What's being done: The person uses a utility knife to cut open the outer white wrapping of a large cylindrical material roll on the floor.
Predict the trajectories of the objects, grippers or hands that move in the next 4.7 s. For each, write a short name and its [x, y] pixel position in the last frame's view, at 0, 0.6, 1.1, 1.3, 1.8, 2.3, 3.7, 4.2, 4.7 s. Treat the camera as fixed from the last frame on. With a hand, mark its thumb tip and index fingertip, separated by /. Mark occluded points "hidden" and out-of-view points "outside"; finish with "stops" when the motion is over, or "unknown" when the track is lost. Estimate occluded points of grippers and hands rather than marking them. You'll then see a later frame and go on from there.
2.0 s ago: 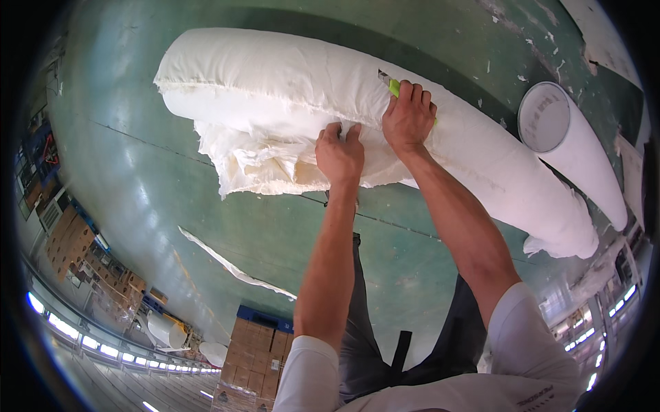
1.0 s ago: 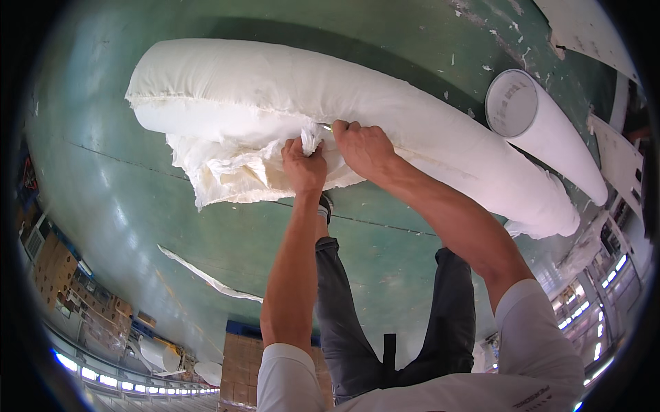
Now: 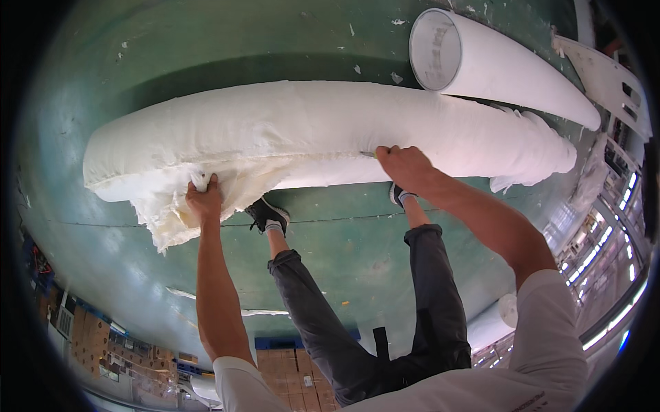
green utility knife: [375, 154] [346, 166] [307, 152] [453, 159] [238, 154] [398, 124] [309, 155] [400, 153] [426, 153]
white wrapping of the large roll: [330, 134] [269, 144] [264, 143] [271, 136] [245, 141] [258, 135] [330, 131] [389, 138] [411, 134]
left hand: [213, 174]/[204, 175] [220, 175]/[209, 175] [221, 176]/[214, 175] [228, 169]/[220, 169] [226, 171]/[219, 172] [244, 153]/[224, 158] [313, 171]/[292, 161] [307, 174]/[281, 163] [337, 168]/[323, 154]
right hand: [393, 165]/[391, 155] [352, 173]/[354, 164] [323, 162]/[321, 155] [461, 169]/[460, 160] [255, 160]/[254, 155] [394, 129]/[401, 126] [320, 164]/[322, 152] [416, 167]/[413, 156] [435, 161]/[435, 157]

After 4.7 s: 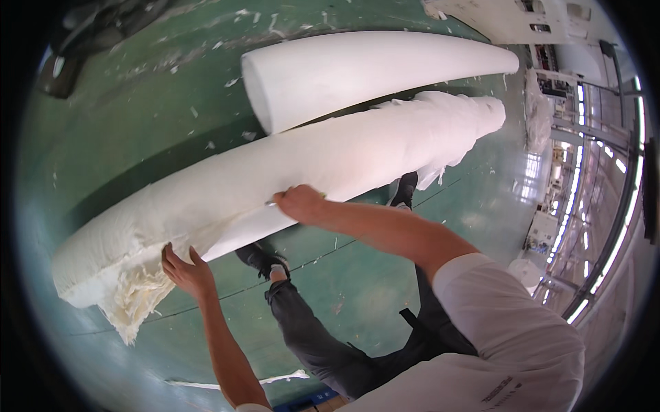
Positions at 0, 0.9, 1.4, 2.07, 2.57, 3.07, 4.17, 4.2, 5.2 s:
green utility knife: [274, 202] [415, 147] [455, 132] [492, 120] [506, 121] [499, 121] [505, 117] [498, 119] [487, 119]
white wrapping of the large roll: [315, 165] [315, 165] [315, 165] [315, 165] [315, 165] [434, 132] [439, 131] stops
left hand: [191, 250]/[171, 244] [420, 318]/[419, 319] [463, 276]/[460, 279] [505, 246]/[502, 250] [488, 220]/[484, 224] [486, 240]/[483, 245] [474, 128]/[467, 117] stops
right hand: [287, 205]/[287, 201] [421, 150]/[420, 146] [454, 134]/[451, 132] [499, 123]/[498, 120] [505, 122]/[504, 123] [496, 121]/[496, 121] [502, 120]/[502, 118] [500, 122]/[498, 120] [491, 121]/[490, 119]

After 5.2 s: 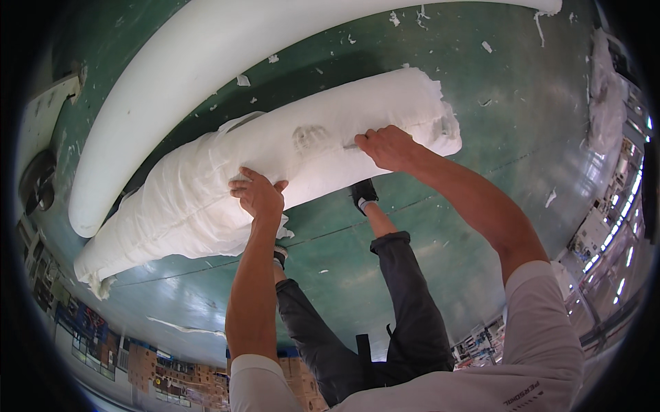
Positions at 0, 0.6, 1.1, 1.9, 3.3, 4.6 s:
green utility knife: [356, 145] [436, 126] [447, 128] [430, 137] [371, 142] [406, 132]
right hand: [374, 150]/[371, 144] [452, 132]/[445, 124] [427, 134]/[437, 133] [410, 140]/[414, 139] [389, 149]/[386, 142] [389, 135]/[408, 134]

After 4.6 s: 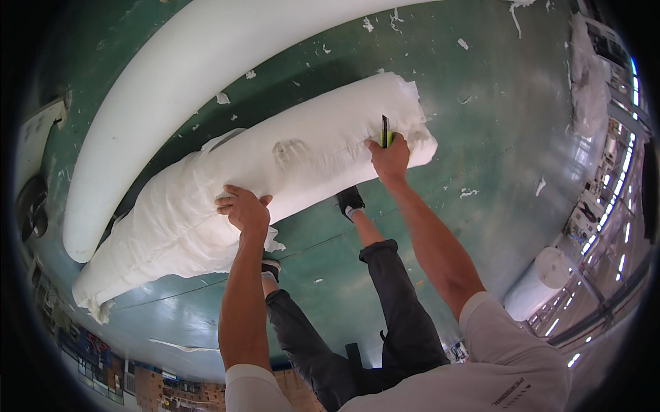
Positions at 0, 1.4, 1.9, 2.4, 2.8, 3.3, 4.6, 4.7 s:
green utility knife: [386, 137] [364, 156] [346, 197] [257, 191] [254, 193] [278, 181] [237, 200] [242, 198]
left hand: [266, 201]/[223, 187] [268, 197]/[225, 184] [267, 202]/[230, 188] [235, 234]/[190, 221] [235, 232]/[190, 219] [233, 234]/[188, 221] [241, 228]/[195, 215] [238, 231]/[192, 219]
right hand: [369, 142]/[387, 139] [346, 167]/[356, 163] [334, 205]/[341, 196] [275, 196]/[268, 190] [270, 195]/[264, 189] [289, 186]/[286, 180] [250, 203]/[248, 198] [255, 201]/[251, 196]

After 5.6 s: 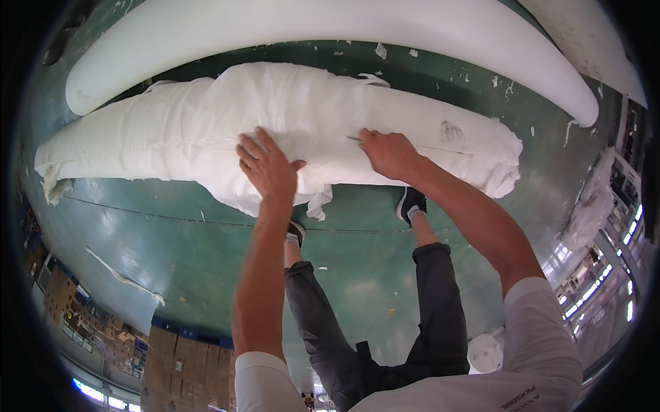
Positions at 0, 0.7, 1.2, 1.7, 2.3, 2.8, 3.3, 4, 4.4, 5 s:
green utility knife: [359, 140] [349, 140] [473, 159] [503, 181] [449, 195] [445, 172] [424, 185] [370, 183] [238, 147] [294, 141]
left hand: [299, 163]/[255, 128] [294, 169]/[248, 130] [283, 170]/[243, 128] [284, 171]/[243, 133] [291, 168]/[247, 126] [293, 168]/[249, 129] [286, 172]/[242, 132] [258, 182]/[247, 142] [205, 169]/[174, 134] [200, 172]/[170, 136]
right hand: [366, 148]/[369, 140] [363, 148]/[361, 142] [482, 168]/[480, 162] [489, 183]/[494, 181] [439, 196]/[448, 190] [428, 169]/[435, 172] [414, 182]/[420, 184] [350, 181]/[361, 176] [254, 158]/[251, 148] [303, 153]/[302, 142]

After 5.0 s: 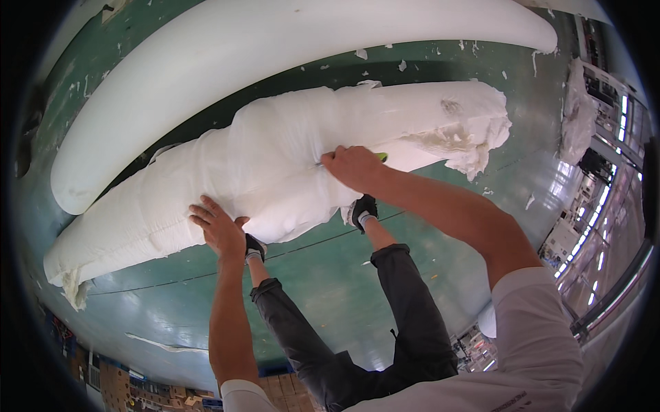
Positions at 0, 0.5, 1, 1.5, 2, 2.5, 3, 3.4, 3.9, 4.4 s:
green utility knife: [328, 162] [441, 130] [437, 137] [443, 138] [426, 145] [409, 177] [376, 150] [333, 161] [482, 135] [403, 152]
right hand: [341, 170]/[336, 160] [462, 139]/[458, 131] [423, 136]/[436, 141] [426, 136]/[436, 133] [418, 144]/[422, 143] [399, 184]/[405, 173] [379, 159]/[380, 151] [350, 167]/[345, 160] [480, 137]/[484, 133] [388, 157]/[397, 156]

